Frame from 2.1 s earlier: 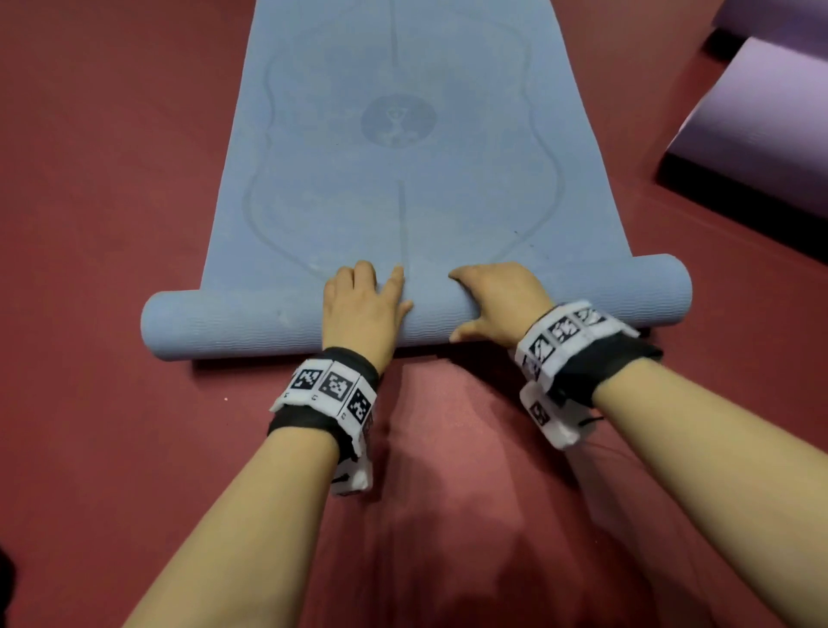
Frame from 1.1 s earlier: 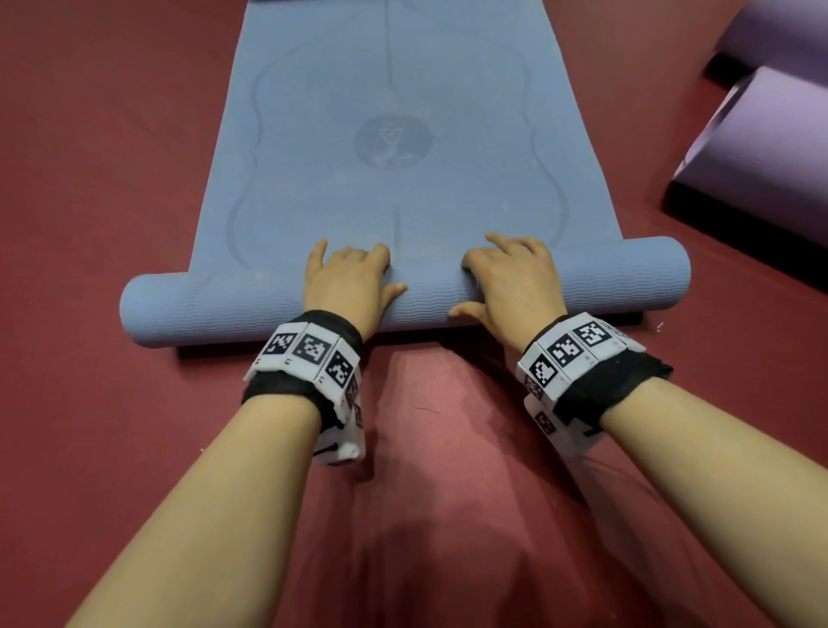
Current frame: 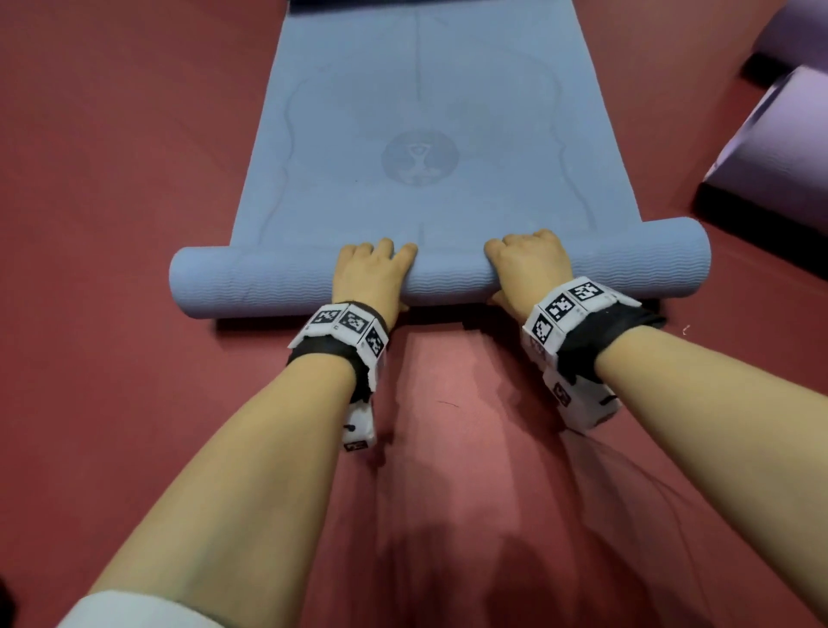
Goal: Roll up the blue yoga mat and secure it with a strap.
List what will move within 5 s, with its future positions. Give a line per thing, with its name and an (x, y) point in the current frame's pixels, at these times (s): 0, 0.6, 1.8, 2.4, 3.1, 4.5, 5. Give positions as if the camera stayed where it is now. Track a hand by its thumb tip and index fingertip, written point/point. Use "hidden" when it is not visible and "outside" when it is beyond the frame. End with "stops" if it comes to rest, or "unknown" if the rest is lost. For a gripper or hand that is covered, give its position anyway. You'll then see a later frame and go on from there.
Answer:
blue yoga mat: (427, 168) (412, 255) (411, 218) (410, 197) (406, 172) (411, 263) (406, 224)
left hand: (404, 304)/(407, 242) (414, 452)/(421, 376) (427, 346)/(398, 255) (442, 324)/(387, 247) (397, 305)/(380, 234) (431, 386)/(374, 282) (429, 331)/(378, 247)
right hand: (495, 285)/(496, 255) (498, 442)/(494, 368) (473, 320)/(501, 272) (439, 315)/(473, 246) (460, 286)/(455, 218) (449, 376)/(473, 278) (424, 326)/(454, 230)

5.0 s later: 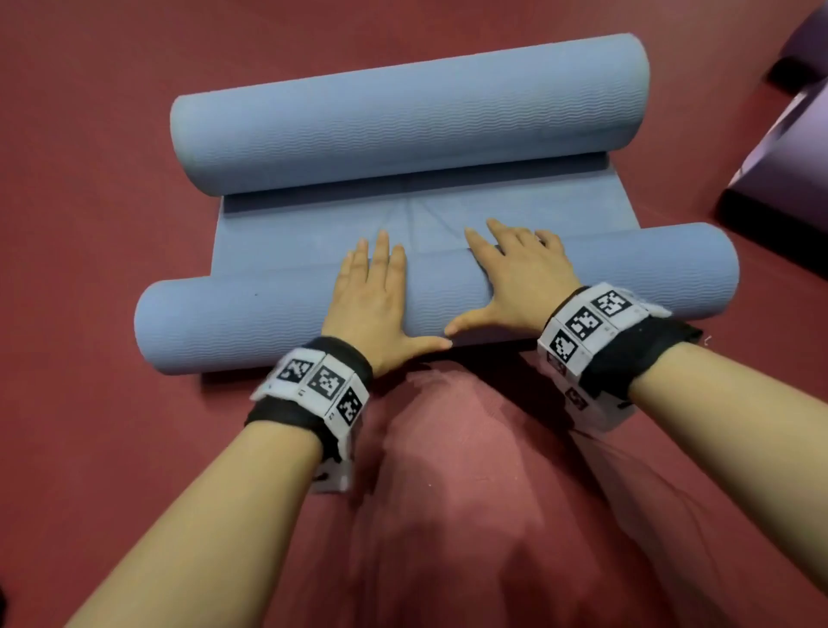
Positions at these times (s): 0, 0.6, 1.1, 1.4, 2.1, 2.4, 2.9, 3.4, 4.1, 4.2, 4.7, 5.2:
blue yoga mat: (424, 220) (419, 193) (440, 336) (447, 400) (448, 395) (436, 354) (423, 295) (433, 381) (416, 302) (414, 300) (420, 354) (414, 320)
left hand: (445, 332)/(394, 243) (399, 296)/(363, 204) (390, 445)/(360, 368) (397, 504)/(381, 384) (432, 463)/(372, 404) (410, 333)/(363, 255) (414, 390)/(369, 290) (402, 477)/(373, 382) (374, 405)/(334, 293) (364, 406)/(335, 302) (355, 342)/(322, 322) (371, 312)/(308, 238)
right hand: (441, 327)/(473, 228) (455, 283)/(470, 206) (465, 449)/(494, 366) (468, 503)/(491, 402) (492, 505)/(473, 387) (489, 498)/(474, 391) (449, 370)/(486, 288) (492, 466)/(471, 361) (493, 356)/(482, 258) (497, 357)/(487, 263) (497, 336)/(513, 303) (387, 361)/(388, 237)

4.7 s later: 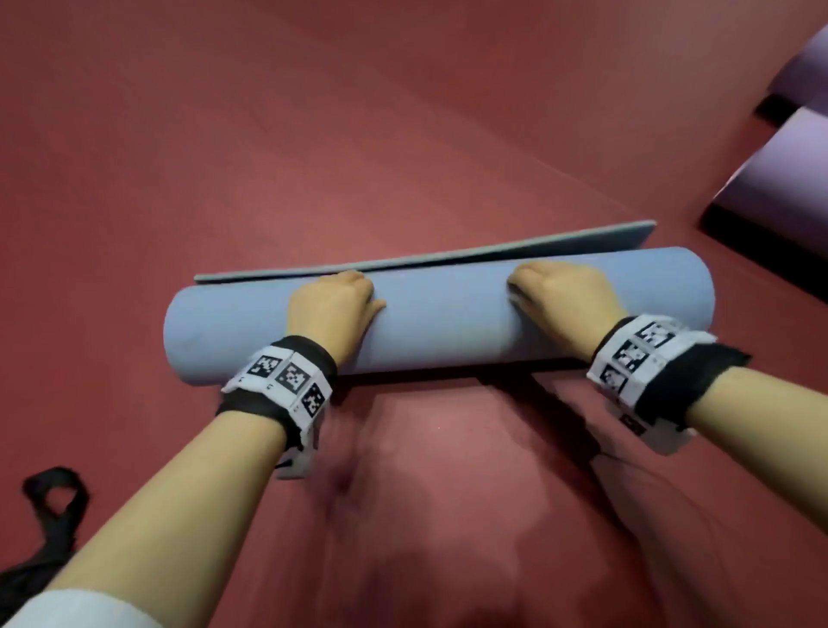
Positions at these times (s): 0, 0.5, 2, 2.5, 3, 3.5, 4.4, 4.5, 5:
blue yoga mat: (440, 315) (436, 290) (331, 404) (335, 408) (355, 398) (324, 393) (277, 515) (288, 522) (241, 528)
black cord loop strap: hidden hidden (17, 595) outside (47, 529) outside outside (8, 558) (35, 552)
left hand: (388, 300)/(362, 285) (403, 278)/(352, 220) (88, 542)/(75, 573) outside outside outside outside outside outside
right hand: (503, 302)/(518, 278) (413, 318)/(418, 223) (217, 517)/(150, 420) (214, 519)/(143, 420) (208, 523)/(137, 420) (55, 537)/outside outside/(5, 533) (16, 471)/(57, 485) (83, 444)/(62, 443)

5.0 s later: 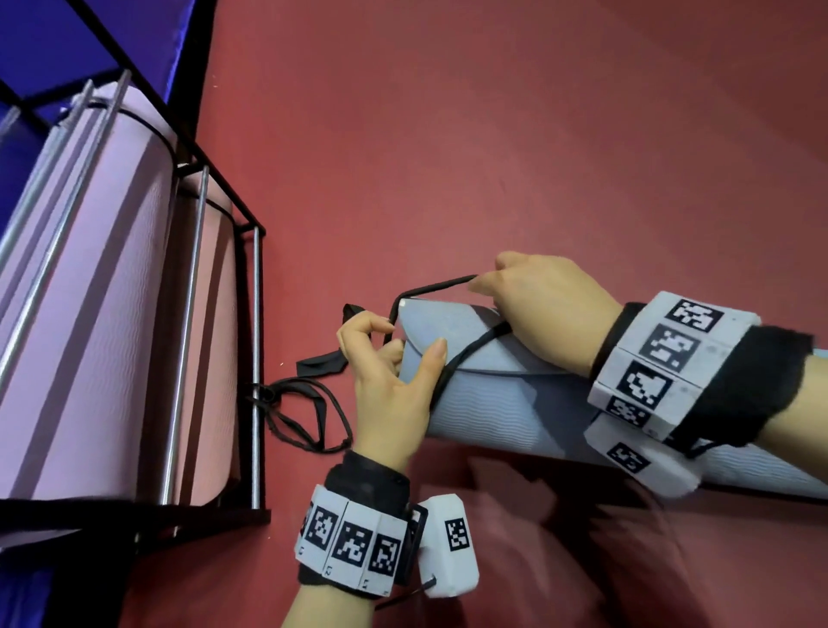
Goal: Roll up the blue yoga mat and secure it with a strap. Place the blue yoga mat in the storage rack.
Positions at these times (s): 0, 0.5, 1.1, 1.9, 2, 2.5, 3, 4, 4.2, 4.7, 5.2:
blue yoga mat: (615, 395) (626, 402) (640, 416) (631, 399) (637, 402) (673, 355) (694, 336) (510, 236) (519, 304) (335, 315) (255, 276)
black cord loop strap: (463, 339) (496, 356) (469, 388) (499, 375) (500, 376) (528, 289) (524, 271) outside stops
left hand: (444, 338)/(401, 320) (460, 333)/(408, 321) (455, 356)/(399, 335) (425, 381)/(434, 340) (429, 375)/(434, 345) (506, 328)/(494, 330) (541, 317)/(500, 320) (538, 285)/(507, 277) (503, 288)/(478, 298) (352, 321)/(303, 312) (244, 250)/(211, 268)
right hand: (500, 290)/(472, 284) (427, 279)/(431, 291) (455, 396)/(394, 329) (469, 368)/(448, 318) (475, 368)/(452, 319) (470, 296)/(469, 252) (586, 312)/(588, 240) (531, 267)/(532, 231) (533, 323)/(531, 308) (355, 305)/(361, 291) (275, 267)/(275, 242)

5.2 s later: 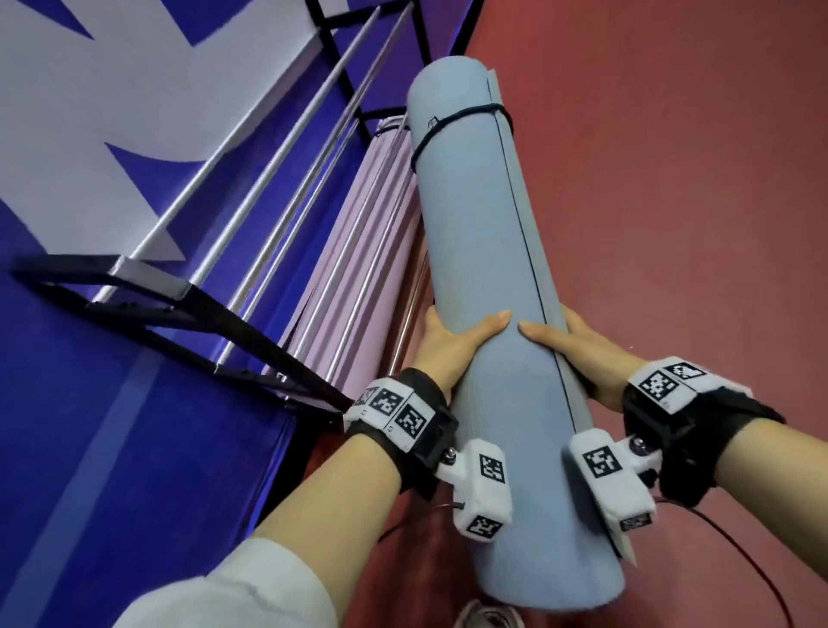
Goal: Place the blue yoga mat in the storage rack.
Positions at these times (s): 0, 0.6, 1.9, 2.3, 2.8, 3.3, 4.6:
blue yoga mat: (502, 324) (487, 258) (397, 176) (372, 160) (370, 158) (356, 152) (323, 138)
left hand: (513, 317)/(467, 297) (487, 242)/(446, 260) (413, 198)/(357, 196) (388, 222)/(324, 182) (378, 232)/(317, 184) (368, 220)/(331, 179) (322, 213)/(295, 189)
right hand: (519, 325)/(523, 306) (494, 259)/(509, 240) (406, 183)/(428, 176) (368, 148)/(406, 173) (386, 222)/(403, 242) (378, 228)/(402, 249) (311, 215)/(353, 260)

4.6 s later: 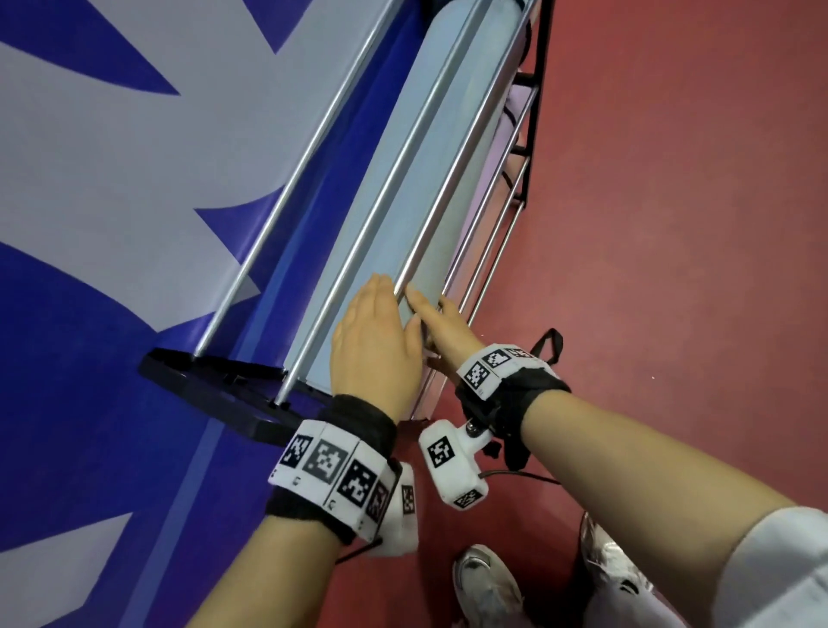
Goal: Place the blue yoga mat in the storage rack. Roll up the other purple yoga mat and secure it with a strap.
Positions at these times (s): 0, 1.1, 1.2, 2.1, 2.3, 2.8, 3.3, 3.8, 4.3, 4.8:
left hand: (411, 311)/(382, 267) outside outside outside outside outside outside outside outside outside
right hand: (393, 287)/(417, 298) outside outside outside outside outside outside outside outside outside

